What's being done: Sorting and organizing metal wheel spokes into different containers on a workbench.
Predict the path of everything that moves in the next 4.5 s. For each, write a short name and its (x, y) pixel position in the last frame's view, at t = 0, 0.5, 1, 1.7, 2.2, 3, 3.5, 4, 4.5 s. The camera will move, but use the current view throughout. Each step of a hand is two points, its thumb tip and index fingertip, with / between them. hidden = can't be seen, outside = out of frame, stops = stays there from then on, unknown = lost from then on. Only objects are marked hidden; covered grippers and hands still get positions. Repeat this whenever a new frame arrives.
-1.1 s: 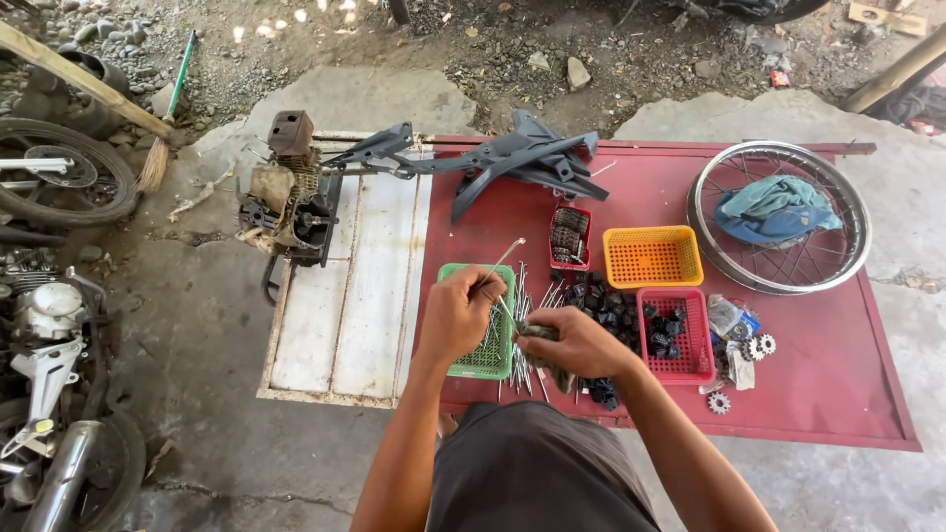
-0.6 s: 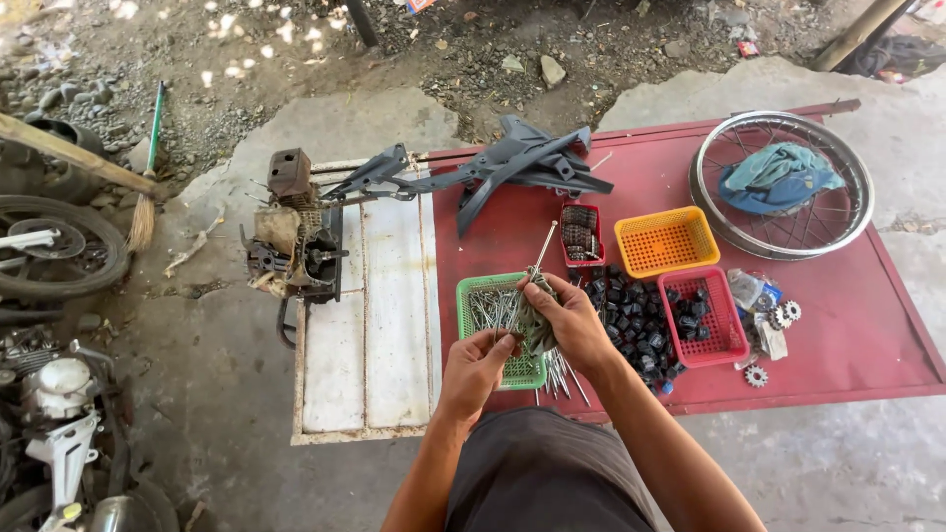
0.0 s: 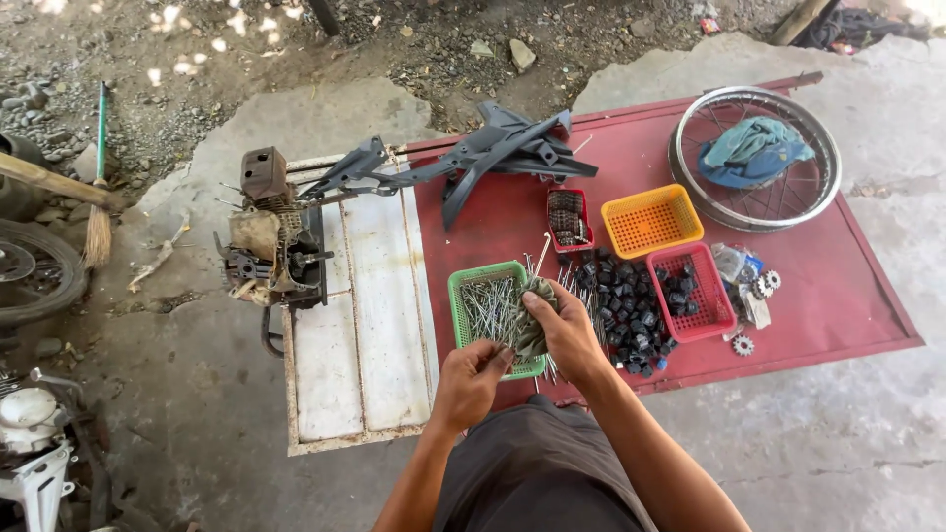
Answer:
silver metal wheel spoke: (529, 291) (591, 291) (592, 290) (524, 304) (553, 307) (595, 304) (547, 293) (569, 310) (638, 275)
olive green cleaning rag: (534, 321) (610, 280) (598, 313) (514, 359) (578, 304) (609, 263) (525, 337) (573, 319) (640, 290)
left hand: (508, 350)/(514, 368) (565, 344)/(564, 338) (580, 351)/(577, 350) (507, 361)/(500, 358) (546, 364)/(549, 364) (596, 352)/(602, 347) (540, 347)/(530, 357) (554, 372)/(549, 370) (627, 333)/(628, 338)
right hand: (530, 296)/(523, 300) (608, 262)/(607, 262) (589, 295)/(589, 301) (511, 334)/(511, 335) (583, 281)/(583, 287) (624, 229)/(603, 207) (535, 302)/(519, 314) (588, 287)/(562, 296) (651, 253)/(620, 252)

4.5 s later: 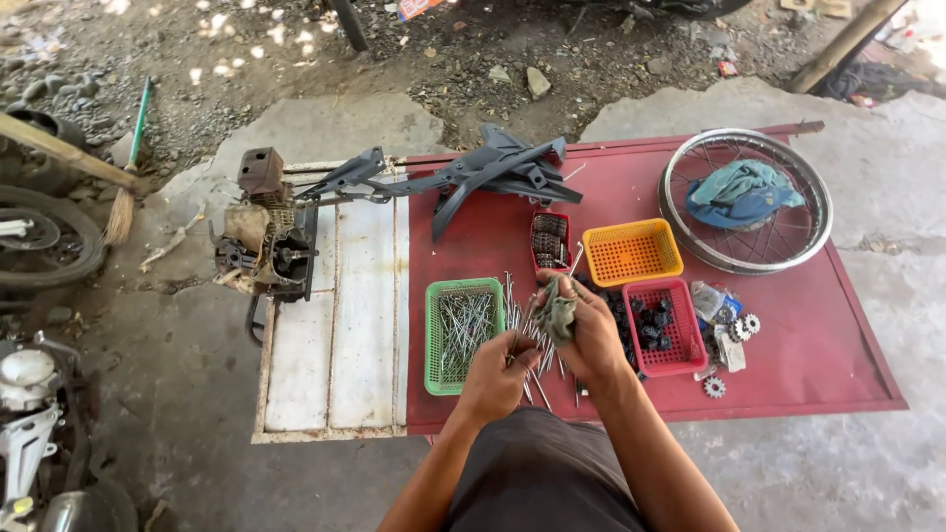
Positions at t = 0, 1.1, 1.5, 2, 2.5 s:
silver metal wheel spoke: (556, 297) (471, 329) (467, 325) (530, 314) (565, 308)
olive green cleaning rag: (554, 312) (483, 326) (462, 364) (529, 330) (569, 355)
left hand: (540, 353)/(540, 357) (474, 383)/(478, 384) (452, 382)/(448, 382) (510, 377)/(501, 380) (565, 368)/(567, 376)
right hand: (567, 276)/(541, 273) (486, 284)/(480, 293) (461, 323)/(460, 331) (533, 289)/(529, 297) (554, 323)/(546, 325)

